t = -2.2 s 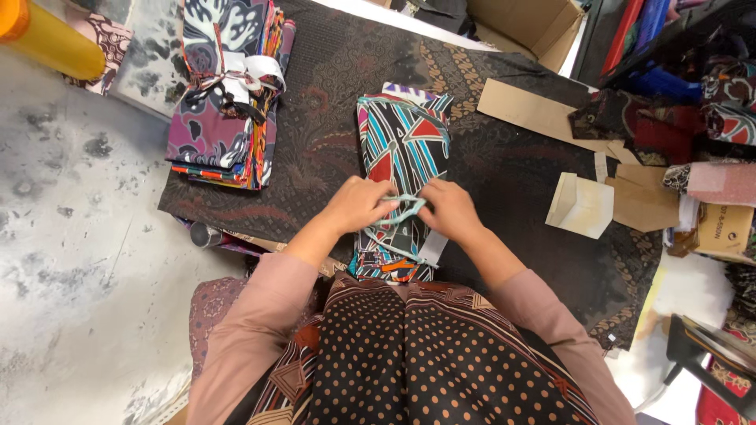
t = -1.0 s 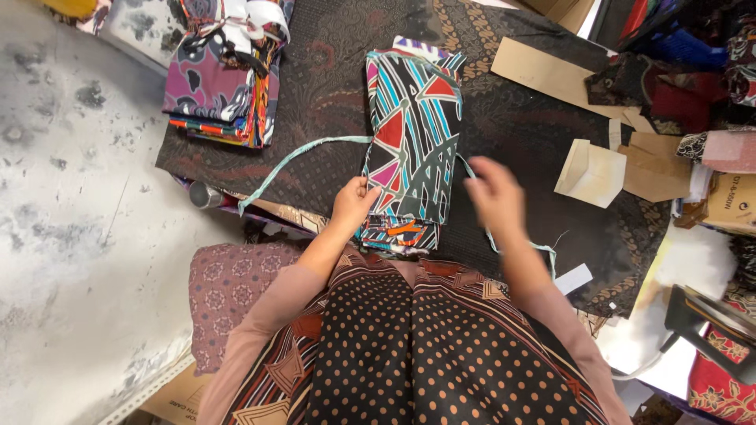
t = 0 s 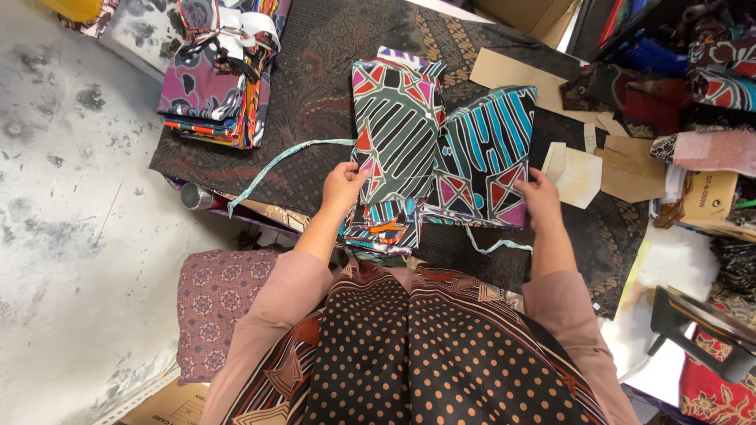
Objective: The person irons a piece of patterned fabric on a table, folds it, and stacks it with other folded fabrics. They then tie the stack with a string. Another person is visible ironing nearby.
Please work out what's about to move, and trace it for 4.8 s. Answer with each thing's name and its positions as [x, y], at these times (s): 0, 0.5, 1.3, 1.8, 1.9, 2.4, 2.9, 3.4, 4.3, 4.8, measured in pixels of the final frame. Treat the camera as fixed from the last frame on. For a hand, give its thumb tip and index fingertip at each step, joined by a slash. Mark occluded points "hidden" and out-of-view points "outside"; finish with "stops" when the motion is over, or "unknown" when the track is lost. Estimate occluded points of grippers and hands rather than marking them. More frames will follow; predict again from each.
teal striped fabric with red triangles: [484, 159] [515, 66] [515, 66] [515, 66] [515, 66] hidden hidden hidden hidden hidden
dark green geometric fabric piece: [396, 132] [446, 131] [477, 147] [490, 129] [489, 103] stops
narrow folded teal striped fabric: hidden [383, 158] [391, 163] [387, 163] [388, 165] [367, 190] [484, 193] [486, 150] [502, 142] [502, 142]
black and teal striped fabric piece: hidden hidden hidden hidden hidden [389, 131] [389, 131] [389, 131] [378, 188] [611, 262]
left hand: [367, 173]/[357, 170] [460, 222]/[467, 197] [371, 192]/[357, 185] [362, 201]/[349, 188] [363, 200]/[349, 186] [373, 202]/[339, 160] [453, 248]/[447, 235] [420, 176]/[417, 150] [364, 182]/[370, 163] [377, 188]/[377, 154]
right hand: [515, 183]/[528, 167] [481, 165]/[487, 126] [487, 159]/[502, 128] [517, 110]/[535, 92] [457, 115]/[460, 101] [382, 209]/[375, 205] [534, 154]/[549, 138] [496, 118]/[536, 87] [407, 206]/[387, 196] [671, 266]/[665, 242]

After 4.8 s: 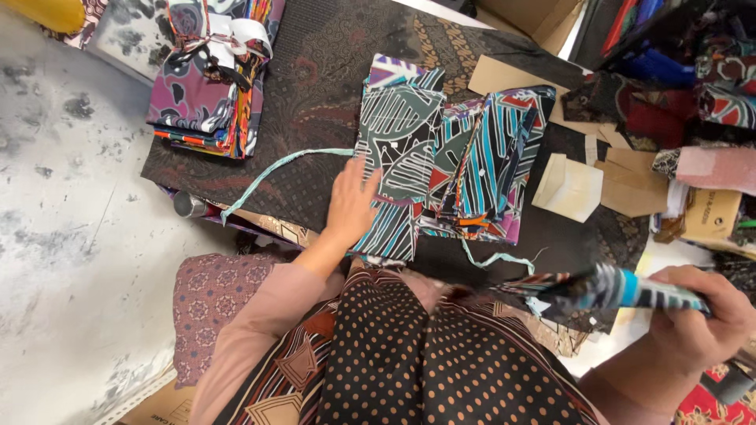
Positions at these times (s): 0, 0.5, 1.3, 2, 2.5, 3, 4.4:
stack of teal patterned fabrics: [397, 165] [397, 165] [397, 165] [397, 165] [397, 165] [397, 165] [388, 181]
dark green geometric fabric piece: [451, 159] [451, 159] [451, 159] [451, 159] [455, 159] [473, 172] [359, 170]
narrow folded teal striped fabric: [493, 159] [493, 159] [493, 159] [493, 159] [496, 157] [518, 156] [408, 172]
black and teal striped fabric piece: [614, 289] [571, 276] [550, 265] [508, 233] [396, 177] [394, 180] hidden
dark green leaf-pattern fabric piece: [399, 142] [444, 166] [633, 163] stops
left hand: [376, 204]/[376, 170] [430, 191]/[445, 182] [446, 223]/[442, 201] [487, 281]/[490, 262] [369, 188]/[353, 157] [365, 194]/[340, 164] [350, 194]/[343, 181]
right hand: [675, 296]/[669, 271] [508, 208]/[460, 214] [617, 221]/[639, 220] [549, 229]/[555, 210] [507, 175]/[527, 171] [531, 173]/[547, 146] [416, 168]/[429, 161]

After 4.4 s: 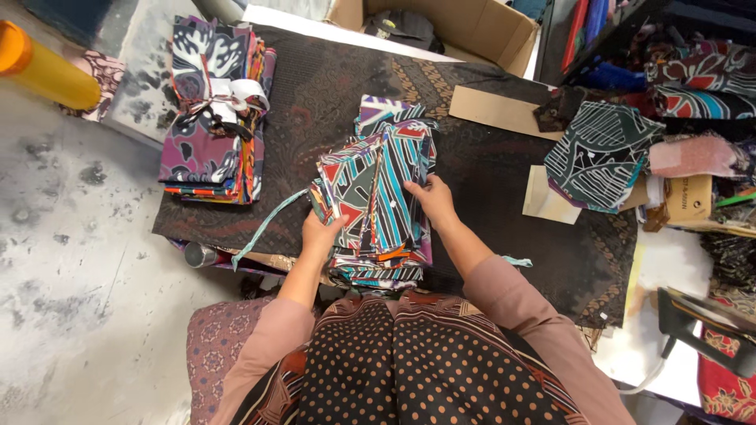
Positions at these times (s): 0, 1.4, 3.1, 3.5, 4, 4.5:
light teal fabric string with tag: [287, 201] [287, 201] [399, 208] [218, 89] [217, 125] [303, 128]
stack of teal patterned fabrics: [380, 201] [395, 196] [342, 207] [159, 65] [208, 93] [244, 114]
narrow folded teal striped fabric: [398, 191] [398, 201] [343, 195] [154, 40] [200, 69] [219, 108]
left hand: [346, 217]/[338, 206] [375, 196]/[371, 180] [396, 215]/[406, 206] [193, 106]/[206, 92] [188, 124]/[185, 109] [348, 179]/[342, 149]
right hand: [405, 186]/[416, 178] [398, 223]/[423, 188] [403, 209]/[401, 187] [249, 121]/[246, 105] [352, 170]/[356, 146] [572, 198]/[588, 188]

